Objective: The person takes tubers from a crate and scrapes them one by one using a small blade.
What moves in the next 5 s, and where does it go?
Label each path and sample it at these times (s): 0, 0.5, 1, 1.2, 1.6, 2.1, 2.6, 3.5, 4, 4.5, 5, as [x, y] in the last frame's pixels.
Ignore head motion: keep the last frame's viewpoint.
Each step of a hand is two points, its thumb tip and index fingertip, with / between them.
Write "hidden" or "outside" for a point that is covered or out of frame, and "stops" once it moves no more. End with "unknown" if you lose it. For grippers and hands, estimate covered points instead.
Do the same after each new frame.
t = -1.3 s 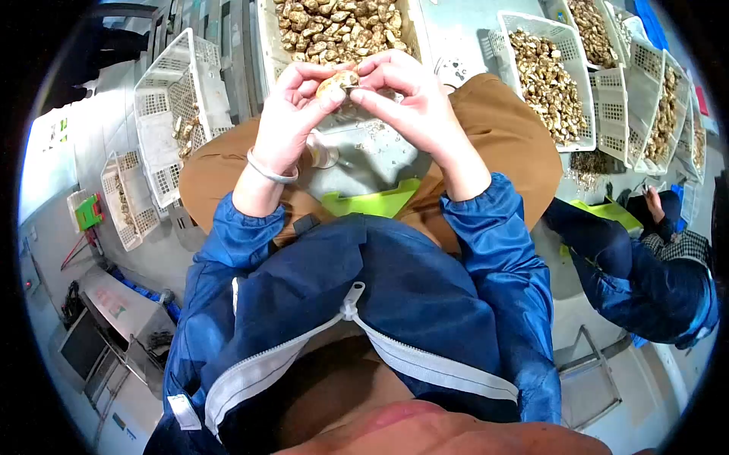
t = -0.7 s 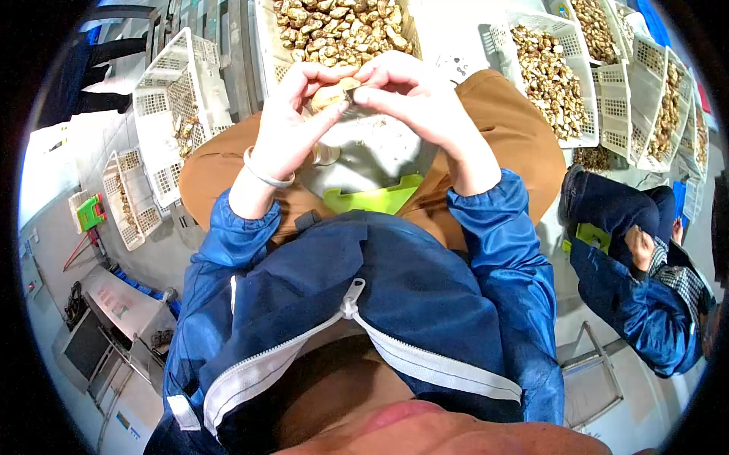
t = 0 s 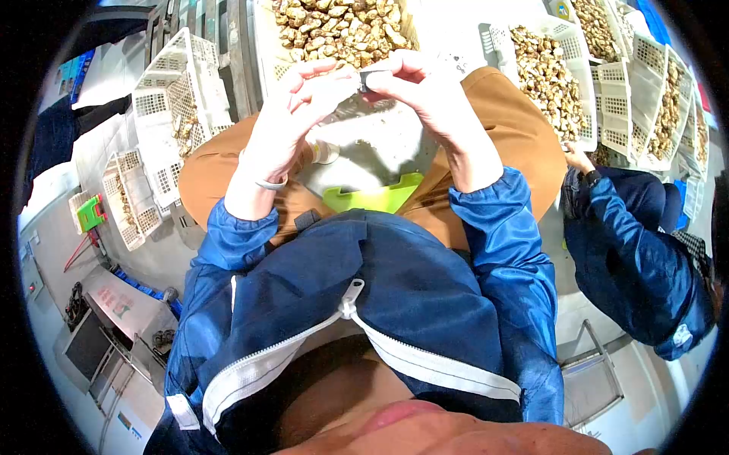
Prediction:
small metal blade: [364, 81] [345, 96] [363, 84] [350, 96] [358, 92] [357, 90] [356, 82] outside [377, 16] [320, 60] [318, 68]
plump tan tuber: [338, 80] [330, 88] [334, 92] [331, 96] [332, 93] [329, 103] [317, 110] hidden hidden hidden hidden
knobbly brown tuber: hidden hidden hidden hidden hidden hidden hidden hidden [321, 50] [298, 79] [292, 74]
left hand: [335, 104]/[331, 65] [339, 102]/[330, 63] [335, 110]/[336, 72] [334, 109]/[335, 68] [341, 111]/[337, 67] [341, 118]/[341, 81] [309, 116]/[318, 85] [366, 37]/[362, 25] [304, 56]/[316, 41] [303, 91]/[295, 72] [300, 85]/[293, 63]
right hand: [372, 83]/[373, 83] [358, 98]/[365, 93] [369, 94]/[369, 88] [363, 97]/[361, 91] [363, 99]/[365, 96] [363, 99]/[364, 97] [366, 97]/[372, 99] outside/[410, 8] [341, 54]/[347, 51] [327, 71]/[327, 71] [331, 78]/[328, 71]

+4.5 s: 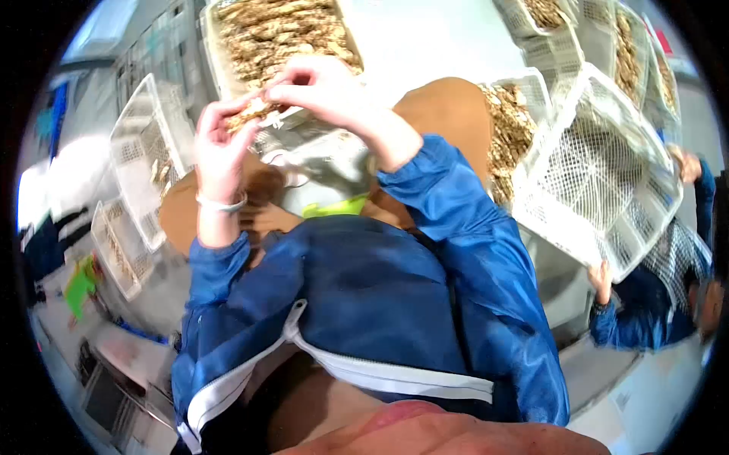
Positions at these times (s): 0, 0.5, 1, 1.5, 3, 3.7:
small metal blade: [262, 94] [260, 102] [264, 103] [287, 71] hidden [276, 94]
knobbly brown tuber: [247, 114] [242, 111] [252, 105] [204, 124] hidden hidden
left hand: [254, 124]/[244, 108] [250, 119]/[241, 101] [247, 108]/[250, 96] [187, 129]/[196, 116] [260, 112]/[260, 88] [264, 112]/[262, 93]
right hand: [269, 103]/[270, 102] [272, 108]/[270, 103] [272, 99]/[271, 96] [290, 78]/[294, 78] [278, 103]/[281, 95] [283, 93]/[287, 93]

